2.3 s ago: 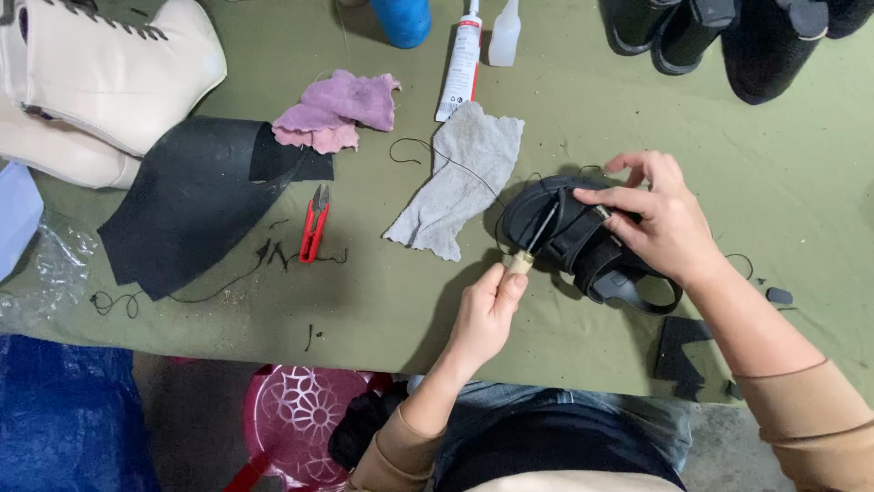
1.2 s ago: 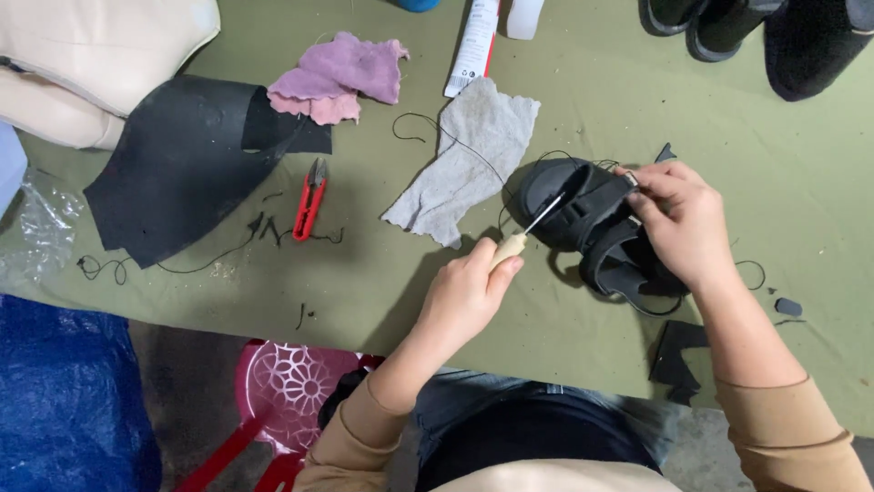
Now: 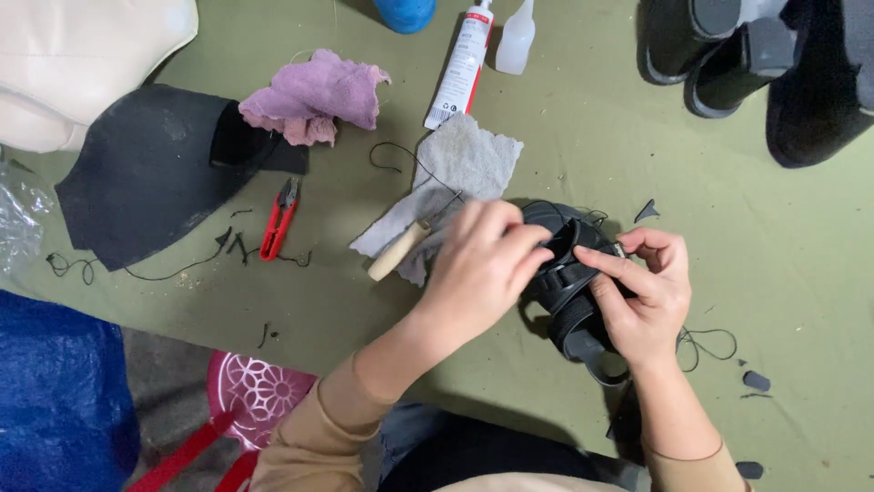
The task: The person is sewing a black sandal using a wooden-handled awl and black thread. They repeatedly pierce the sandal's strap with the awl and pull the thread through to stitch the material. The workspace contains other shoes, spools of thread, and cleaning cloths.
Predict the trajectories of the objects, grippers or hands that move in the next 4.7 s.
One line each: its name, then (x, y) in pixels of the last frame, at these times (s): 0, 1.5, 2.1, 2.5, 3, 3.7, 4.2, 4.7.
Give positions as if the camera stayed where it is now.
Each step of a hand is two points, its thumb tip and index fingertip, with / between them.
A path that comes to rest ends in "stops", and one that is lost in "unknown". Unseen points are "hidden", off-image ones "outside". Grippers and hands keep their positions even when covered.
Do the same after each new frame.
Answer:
black strapped sandal: (576, 280) (580, 289) (580, 289) (573, 284) (571, 285) (571, 282) (583, 290) (599, 304)
long black sewing thread: (444, 184) (556, 203) (575, 206) (580, 212) (601, 223) (539, 408) (740, 281) (740, 281)
left hand: (547, 254)/(541, 240) (540, 212)/(533, 214) (556, 210)/(555, 221) (552, 208)/(549, 213) (586, 222)/(565, 229) outside (462, 255)/(456, 206) (551, 237)/(555, 213)
right hand: (593, 264)/(586, 244) (594, 263)/(577, 252) (607, 263)/(586, 246) (603, 262)/(583, 247) (607, 261)/(587, 245) (622, 263)/(597, 247) (644, 246)/(629, 224) (642, 281)/(628, 255)

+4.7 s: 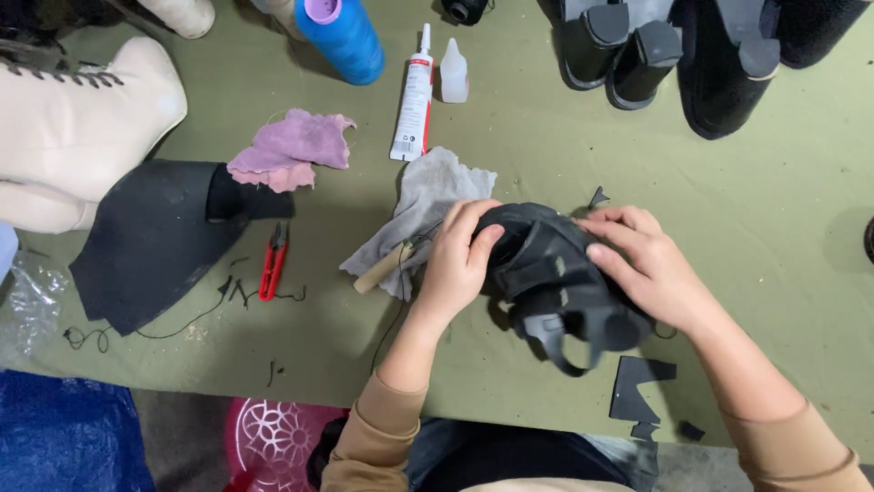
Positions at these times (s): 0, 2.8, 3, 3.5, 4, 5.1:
black strapped sandal: (560, 280) (565, 293) (559, 289) (567, 287) (554, 296) (568, 243)
long black sewing thread: (580, 212) (580, 212) (580, 212) (580, 212) (663, 239) (681, 234)
left hand: (500, 224)/(501, 204) (503, 233)/(517, 214) (499, 234)/(516, 216) (492, 264)/(484, 247) (447, 284)/(474, 315) (434, 254)/(418, 226)
right hand: (591, 252)/(576, 232) (701, 244)/(702, 206) (577, 272)/(585, 203) (569, 302)/(589, 244) (576, 312)/(593, 263) (596, 271)/(615, 219)

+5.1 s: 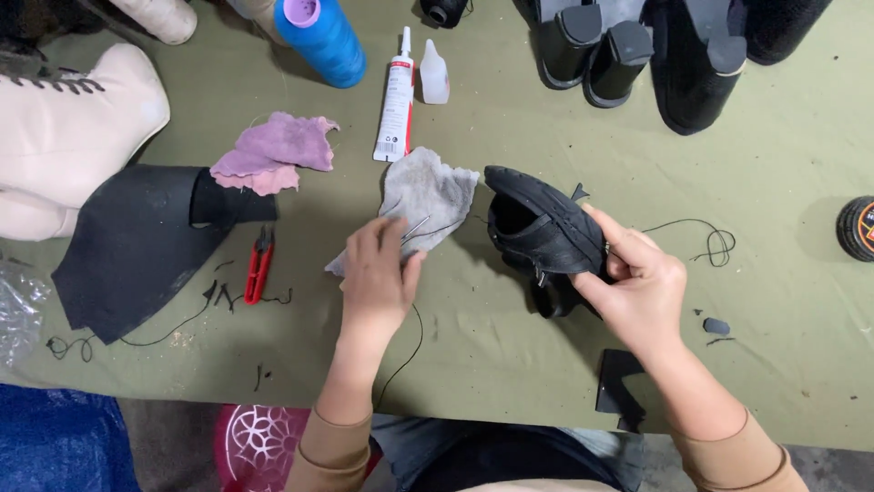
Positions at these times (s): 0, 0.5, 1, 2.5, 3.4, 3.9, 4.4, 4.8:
black strapped sandal: (549, 239) (552, 256) (548, 252) (530, 242) (535, 246) (532, 244) (536, 243) (529, 248)
long black sewing thread: (655, 228) (655, 228) (575, 240) (563, 234) stops
left hand: (418, 253)/(402, 226) (522, 236)/(532, 220) (515, 214)/(513, 214) (486, 197)/(483, 215) (500, 203)/(519, 185) (506, 195)/(521, 190) (495, 196)/(514, 182) (500, 206)/(513, 186)
right hand: (576, 266)/(592, 214) (579, 280)/(571, 222) (569, 272)/(557, 220) (567, 257)/(543, 211) (567, 256)/(543, 211) (566, 255)/(543, 209) (567, 255)/(546, 209) (568, 254)/(549, 205)

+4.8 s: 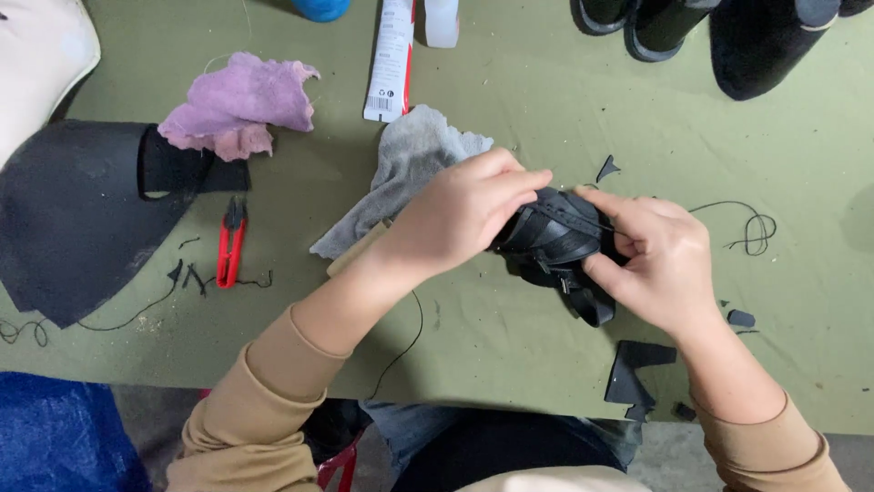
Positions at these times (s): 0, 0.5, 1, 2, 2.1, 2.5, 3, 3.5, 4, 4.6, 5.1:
black strapped sandal: (557, 246) (557, 244) (555, 242) (613, 207) (594, 224) (593, 243) (592, 245) (628, 300) (618, 340) (627, 335) (584, 263)
long black sewing thread: (594, 225) (607, 217) (605, 223) (487, 227) (494, 225) (508, 229) (500, 229) (419, 256) (736, 238) stops
left hand: (527, 195)/(545, 172) (516, 194)/(539, 176) (516, 195)/(533, 176) (482, 233)/(497, 237) (459, 231)/(491, 253) (460, 208)/(474, 250) (450, 192)/(459, 239) (283, 209)/(303, 214) (418, 366)/(455, 274) (622, 417)/(601, 296) (523, 299)/(491, 219)
right hand: (600, 251)/(583, 193) (600, 234)/(591, 227) (606, 231)/(593, 228) (619, 254)/(660, 161) (616, 233)/(641, 184) (617, 235)/(632, 210) (621, 236)/(632, 210) (653, 279)/(631, 228) (623, 313)/(566, 274) (606, 290)/(588, 268) (594, 247)/(595, 237)

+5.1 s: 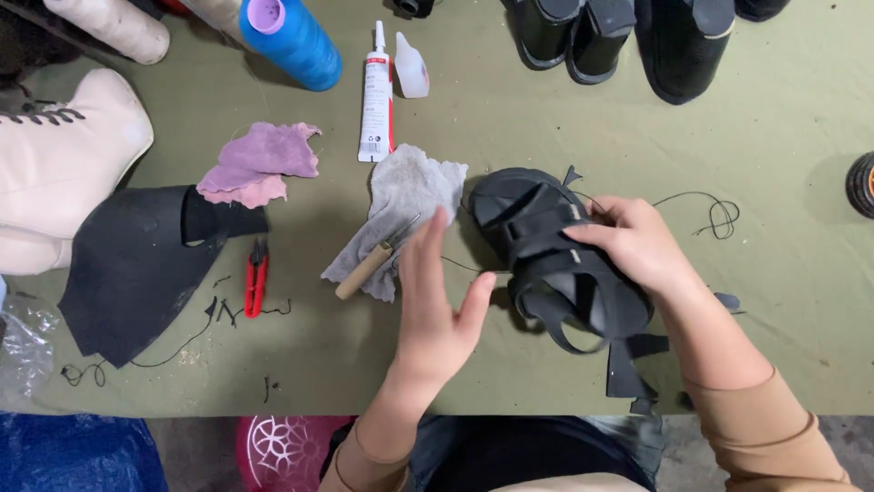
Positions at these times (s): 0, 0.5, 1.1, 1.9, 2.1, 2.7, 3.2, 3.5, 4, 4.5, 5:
black strapped sandal: (560, 257) (567, 286) (549, 280) (543, 261) (541, 262) (556, 250) (550, 244) (557, 243) (545, 249) (531, 250) (531, 244)
wooden-handled awl: (373, 262) (373, 262) (373, 262) (373, 262) (373, 262) (373, 262) (373, 262) (373, 262) (373, 262) (382, 260) (392, 277)
long black sewing thread: (662, 201) (662, 201) (662, 201) (662, 201) (662, 201) (652, 174) (659, 169) stops
left hand: (486, 276)/(448, 211) (534, 232)/(505, 169) (520, 197)/(504, 167) (524, 178)/(493, 153) (522, 185)/(492, 157) (522, 177)/(491, 149) (530, 176)/(490, 148) (538, 167)/(495, 145) (527, 209)/(497, 160) (384, 296)/(367, 262) (402, 298)/(389, 285)
right hand: (565, 241)/(567, 234) (537, 242)/(552, 265) (525, 253)/(557, 258) (528, 233)/(552, 243) (524, 235)/(551, 241) (639, 191)/(643, 158) (570, 259)/(567, 241) (582, 253)/(576, 235) (568, 267)/(566, 244) stops

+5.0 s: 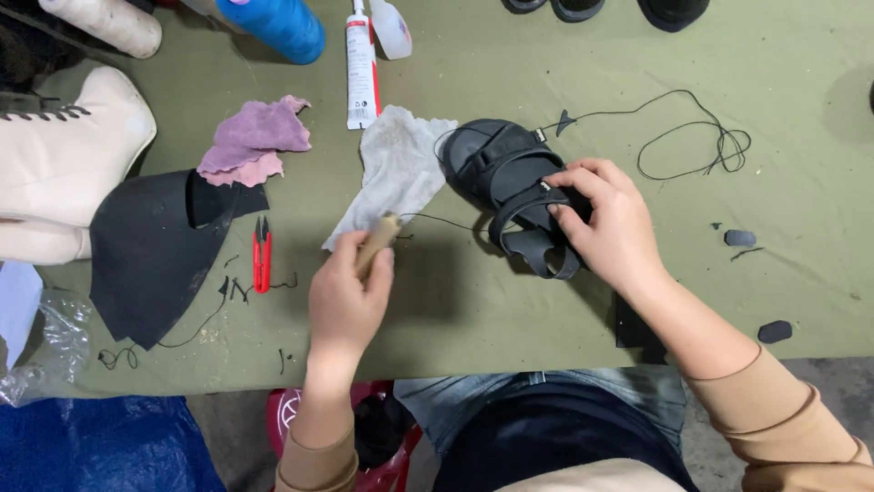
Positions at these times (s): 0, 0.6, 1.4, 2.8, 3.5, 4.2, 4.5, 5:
black strapped sandal: (519, 191) (525, 190) (526, 189) (531, 187) (531, 187) (533, 184) (527, 176) (526, 170)
wooden-handled awl: (380, 235) (514, 189) (511, 182) (511, 177) (508, 178) (504, 157) (499, 143) (490, 142)
left hand: (390, 254)/(378, 243) (515, 206)/(493, 209) (508, 197)/(490, 201) (506, 200)/(493, 193) (503, 203)/(489, 193) (490, 166)/(473, 184) (492, 145)/(475, 166) (489, 142)/(471, 157)
right hand: (557, 212)/(550, 184) (564, 211)/(554, 165) (567, 210)/(549, 160) (556, 202)/(551, 147) (556, 200)/(550, 145) (564, 204)/(567, 164) (555, 205)/(563, 143) (549, 202)/(558, 150)

